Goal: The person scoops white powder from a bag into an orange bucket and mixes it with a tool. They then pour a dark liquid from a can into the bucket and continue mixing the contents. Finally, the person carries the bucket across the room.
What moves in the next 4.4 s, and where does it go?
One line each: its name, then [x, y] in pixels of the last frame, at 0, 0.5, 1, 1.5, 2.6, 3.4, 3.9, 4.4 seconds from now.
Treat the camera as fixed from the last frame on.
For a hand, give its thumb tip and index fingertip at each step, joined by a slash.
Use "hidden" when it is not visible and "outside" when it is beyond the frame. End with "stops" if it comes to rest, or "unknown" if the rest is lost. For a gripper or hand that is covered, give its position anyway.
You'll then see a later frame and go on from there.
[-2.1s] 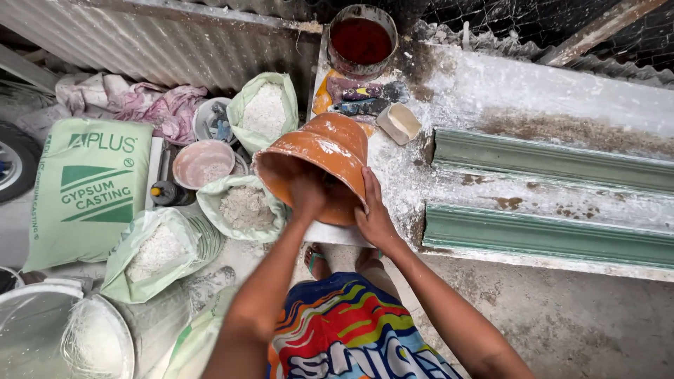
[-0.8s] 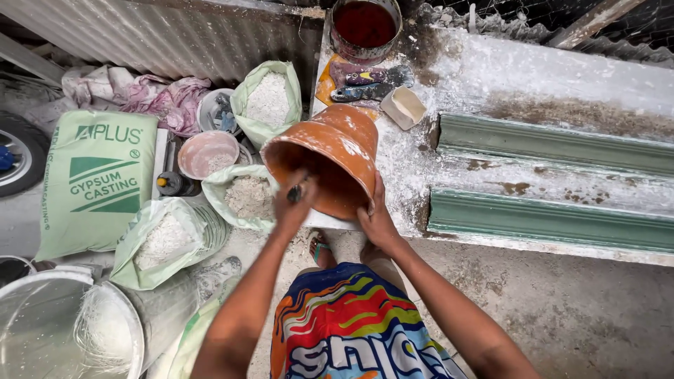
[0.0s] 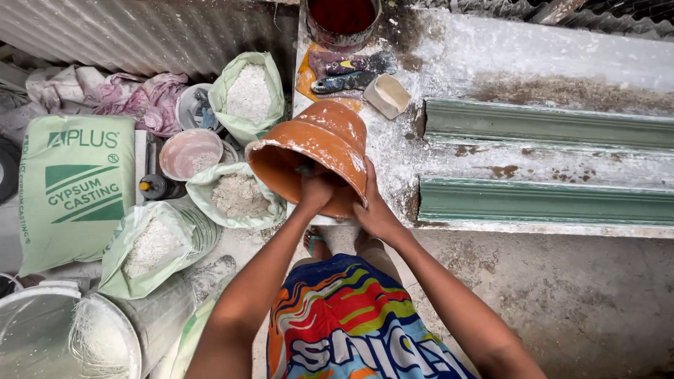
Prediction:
wooden-handled paintbrush: [311, 171] [300, 185] [287, 191] [316, 178] [295, 175] [308, 188] [326, 184] [301, 197]
left hand: [335, 177]/[335, 172] [318, 180]/[312, 186] [303, 186]/[297, 180] [328, 182]/[321, 173] [292, 166]/[290, 160] [319, 187]/[316, 179] [334, 185]/[328, 169] [300, 189]/[302, 184]
right hand: [357, 207]/[371, 156] [359, 205]/[371, 157] [355, 207]/[367, 161] [367, 187]/[382, 128] [354, 199]/[370, 153] [356, 189]/[362, 133] [353, 202]/[363, 154] [352, 203]/[363, 158]

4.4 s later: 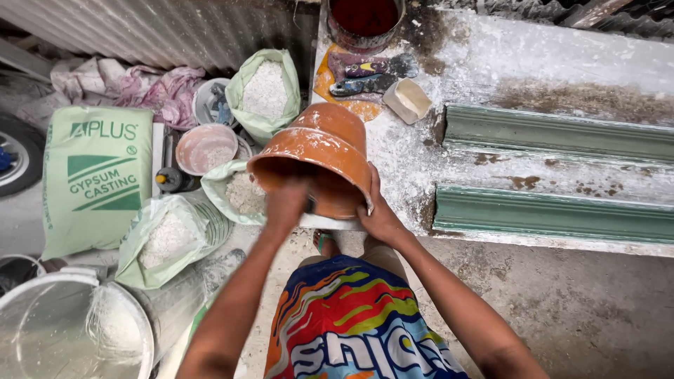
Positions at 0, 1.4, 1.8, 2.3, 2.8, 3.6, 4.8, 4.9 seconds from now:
orange bucket: [313, 160] [323, 158] [320, 158] [313, 158] [322, 156] [330, 150] [341, 170] [347, 168]
wooden-handled paintbrush: [310, 199] [328, 182] [335, 204] [323, 204] [338, 201] [312, 168] [329, 179] [338, 171]
left hand: [309, 191]/[311, 186] [345, 189]/[344, 180] [344, 200]/[336, 185] [331, 201]/[323, 186] [338, 199]/[336, 178] [317, 166]/[315, 163] [341, 189]/[335, 175] [346, 184]/[335, 177]
right hand: [361, 208]/[374, 162] [373, 204]/[383, 155] [366, 205]/[381, 161] [361, 206]/[375, 162] [358, 215]/[378, 169] [377, 204]/[390, 155] [396, 181]/[399, 143] [397, 162]/[405, 133]

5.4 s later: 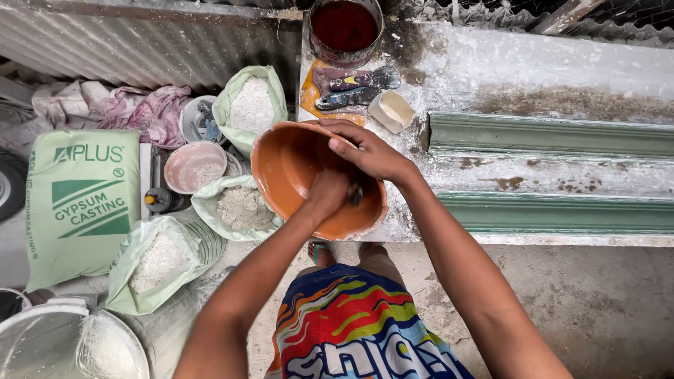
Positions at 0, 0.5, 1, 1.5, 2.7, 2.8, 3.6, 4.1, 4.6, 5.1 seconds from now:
orange bucket: [319, 180] [324, 180] [315, 177] [317, 175] [320, 180] [316, 181] [318, 172] [318, 174] [377, 191] [393, 233]
wooden-handled paintbrush: [353, 191] [340, 184] [328, 171] [334, 186] [329, 175] [348, 185] [286, 158] [327, 173] [250, 124] [338, 17]
left hand: [350, 180]/[352, 176] [330, 173]/[330, 173] [349, 170]/[349, 159] [341, 174]/[350, 167] [324, 173]/[321, 164] [334, 183]/[332, 185] [277, 144]/[289, 129] [355, 182]/[353, 182] [257, 109]/[261, 104] [348, 25]/[350, 27]
right hand: [332, 142]/[321, 130] [329, 140]/[315, 129] [320, 139]/[311, 126] [321, 136]/[310, 127] [326, 144]/[313, 133] [324, 142]/[313, 129] [326, 119]/[312, 110] [353, 130]/[335, 120] [412, 210]/[418, 195] [420, 270]/[427, 258]

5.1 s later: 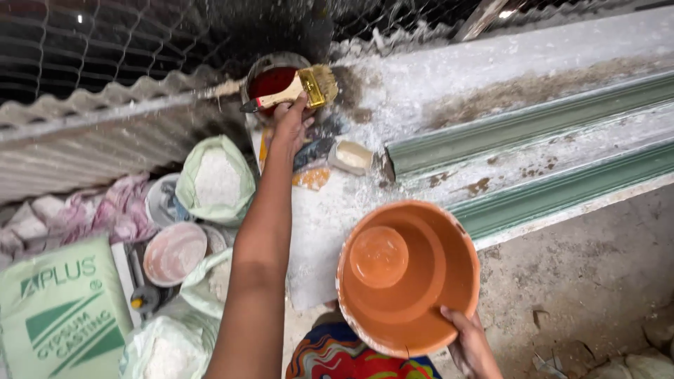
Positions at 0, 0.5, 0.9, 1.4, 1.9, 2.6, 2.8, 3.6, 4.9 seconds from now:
orange bucket: [408, 277] [429, 278] [438, 268] [556, 287] outside outside outside outside outside
left hand: [303, 95]/[305, 96] [300, 87]/[304, 91] [379, 219]/[388, 222] [521, 223]/[514, 239] outside outside outside outside outside
right hand: [447, 310]/[448, 292] [466, 316]/[471, 301] [487, 304]/[487, 285] [603, 320]/[588, 301] outside outside outside outside outside

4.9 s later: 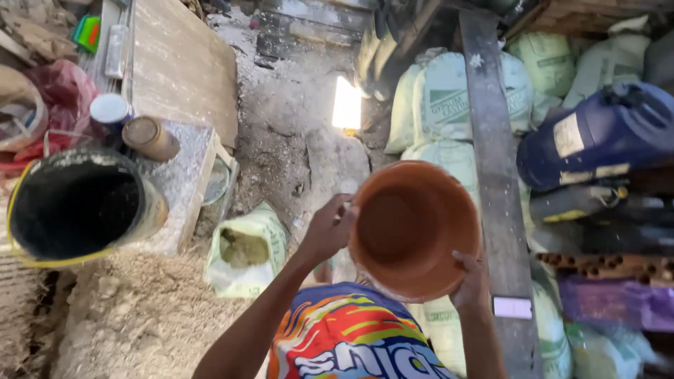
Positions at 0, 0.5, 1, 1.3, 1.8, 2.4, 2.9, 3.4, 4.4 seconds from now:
orange bucket: [414, 231] [428, 31] outside outside outside outside outside outside outside
left hand: [355, 209]/[356, 200] [382, 4]/[374, 17] outside outside outside outside outside outside outside
right hand: [457, 256]/[464, 229] [461, 40]/[463, 23] outside outside outside outside outside outside outside

